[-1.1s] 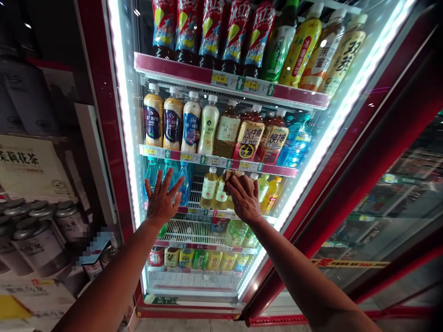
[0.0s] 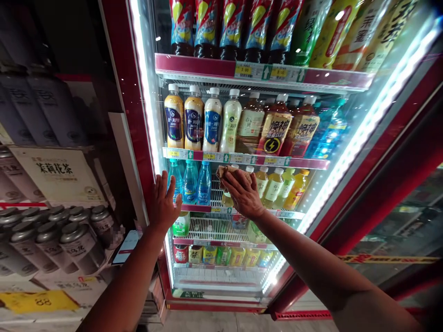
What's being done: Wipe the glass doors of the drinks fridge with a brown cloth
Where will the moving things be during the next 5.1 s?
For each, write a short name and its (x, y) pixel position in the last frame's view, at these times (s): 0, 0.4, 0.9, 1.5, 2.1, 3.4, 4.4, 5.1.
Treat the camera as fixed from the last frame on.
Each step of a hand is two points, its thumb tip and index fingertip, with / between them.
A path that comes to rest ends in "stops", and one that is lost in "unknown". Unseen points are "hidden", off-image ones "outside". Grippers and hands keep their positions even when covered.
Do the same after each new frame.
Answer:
brown cloth: (231, 175) (211, 175) (193, 170) (166, 171) (157, 170) (208, 194) (251, 197) (284, 195)
left hand: (181, 194)/(174, 177) (177, 196)/(171, 178) (176, 201)/(169, 183) (172, 207)/(158, 187) (171, 213)/(148, 195) (196, 214)/(190, 193) (222, 213)/(216, 195) (237, 217)/(233, 198)
right hand: (232, 189)/(222, 178) (214, 188)/(201, 178) (197, 184)/(183, 173) (175, 186)/(157, 175) (162, 188)/(143, 179) (213, 206)/(201, 200) (253, 208)/(245, 199) (279, 208)/(275, 196)

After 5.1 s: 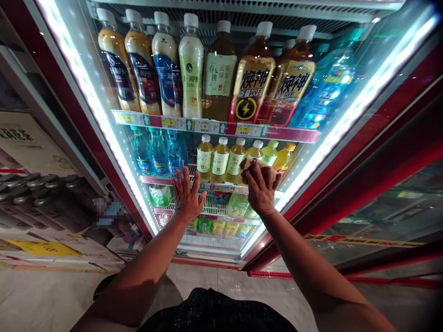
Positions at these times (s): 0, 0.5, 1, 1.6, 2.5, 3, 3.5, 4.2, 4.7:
brown cloth: (256, 171) (266, 180) (299, 172) (297, 183) (249, 192) (236, 189) (222, 177) (195, 183) (177, 172)
left hand: (204, 192)/(198, 172) (207, 193)/(198, 172) (220, 196)/(219, 177) (220, 197)/(218, 179) (210, 204)/(217, 189) (195, 203)/(205, 189) (180, 201)/(180, 185) (165, 199)/(165, 183) (152, 199)/(149, 181)
right hand: (250, 185)/(244, 172) (264, 191)/(256, 180) (289, 184)/(287, 171) (285, 196)/(288, 183) (250, 201)/(240, 192) (237, 201)/(224, 191) (220, 193)/(207, 181) (198, 195)/(183, 188) (179, 188)/(164, 178)

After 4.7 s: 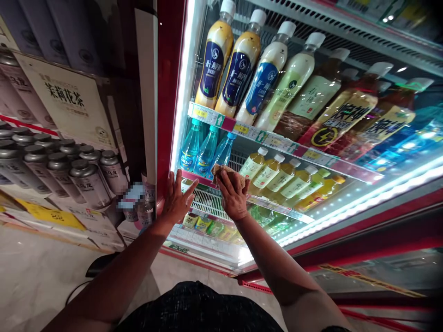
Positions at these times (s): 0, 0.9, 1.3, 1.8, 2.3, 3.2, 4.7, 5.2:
brown cloth: (226, 176) (189, 172) (178, 161) (176, 167) (176, 165) (189, 182) (239, 201) (256, 203)
left hand: (190, 195)/(199, 179) (177, 192)/(175, 171) (176, 194)/(173, 174) (172, 199)/(172, 181) (169, 201)/(167, 183) (179, 199)/(174, 178) (214, 208)/(223, 192) (224, 212)/(236, 196)
right hand: (224, 192)/(214, 180) (191, 183)/(179, 172) (177, 172)/(164, 160) (172, 178)/(159, 167) (170, 179)/(160, 168) (188, 192)/(178, 182) (241, 211)/(230, 203) (258, 215)/(247, 205)

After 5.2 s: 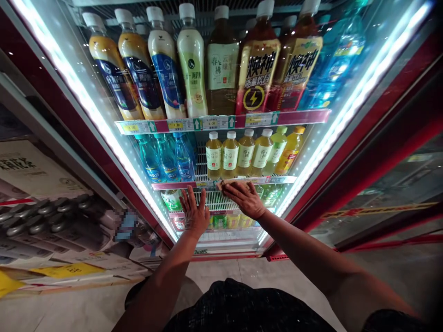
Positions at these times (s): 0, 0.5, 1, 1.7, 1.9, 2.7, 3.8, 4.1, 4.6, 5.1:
brown cloth: (230, 186) (249, 184) (265, 190) (295, 180) (307, 176) (301, 197) (271, 190) (264, 191) (249, 195) (231, 200)
left hand: (206, 206)/(204, 189) (218, 207)/(217, 190) (227, 205)/(229, 187) (234, 205)/(235, 188) (234, 205)/(237, 189) (232, 210)/(235, 194) unknown
right hand: (237, 197)/(222, 192) (254, 196)/(240, 189) (266, 198)/(253, 191) (288, 192)/(289, 181) (296, 187)/(304, 174) (298, 206)/(298, 194) (277, 203)/(264, 196) (270, 203)/(257, 199) (255, 205)/(242, 199) (237, 208)/(224, 206)

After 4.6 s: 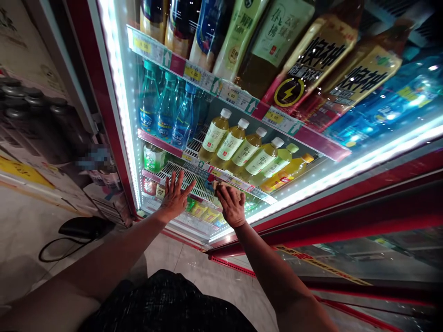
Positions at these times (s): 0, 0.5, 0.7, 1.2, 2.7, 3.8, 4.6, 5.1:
brown cloth: (225, 190) (207, 185) (207, 174) (185, 172) (142, 145) (129, 143) (131, 152) (136, 160)
left hand: (184, 196)/(195, 181) (174, 193)/(186, 177) (169, 189)/(178, 172) (153, 183)/(161, 164) (128, 171)/(134, 154) (119, 169)/(122, 154) (118, 172)/(122, 157) (122, 172)/(121, 153)
right hand: (225, 201)/(217, 190) (208, 196)/(196, 187) (206, 188)/(195, 176) (185, 182)/(174, 172) (142, 160)/(129, 146) (125, 154)/(112, 141) (127, 162)/(115, 151) (136, 169)/(122, 159)

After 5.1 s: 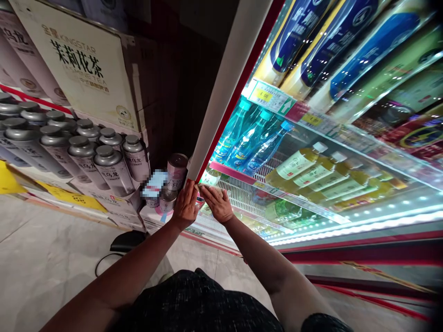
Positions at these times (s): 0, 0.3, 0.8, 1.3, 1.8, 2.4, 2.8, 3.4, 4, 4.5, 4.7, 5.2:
brown cloth: (210, 192) (217, 189) (227, 200) (241, 207) (258, 205) (274, 219) (284, 224) (305, 222) (309, 235) (331, 233) (344, 240) (332, 244)
left hand: (195, 204)/(197, 187) (197, 205)/(199, 189) (203, 206)/(211, 189) (215, 209)/(225, 192) (221, 213)/(234, 196) (235, 217)/(252, 202) (241, 219)/(258, 203) (249, 222)/(269, 209) (249, 223)/(266, 207) (259, 227)/(278, 211) (260, 227)/(278, 211) (261, 228)/(282, 217)
right hand: (210, 200)/(199, 192) (216, 201)/(207, 193) (227, 207)/(217, 201) (241, 214)/(231, 207) (257, 216)/(248, 208) (275, 226)/(265, 219) (284, 231)/(274, 224) (304, 234)/(294, 225) (310, 243)/(300, 232) (328, 245)/(321, 231) (333, 247)/(346, 238) (319, 246)/(339, 242)

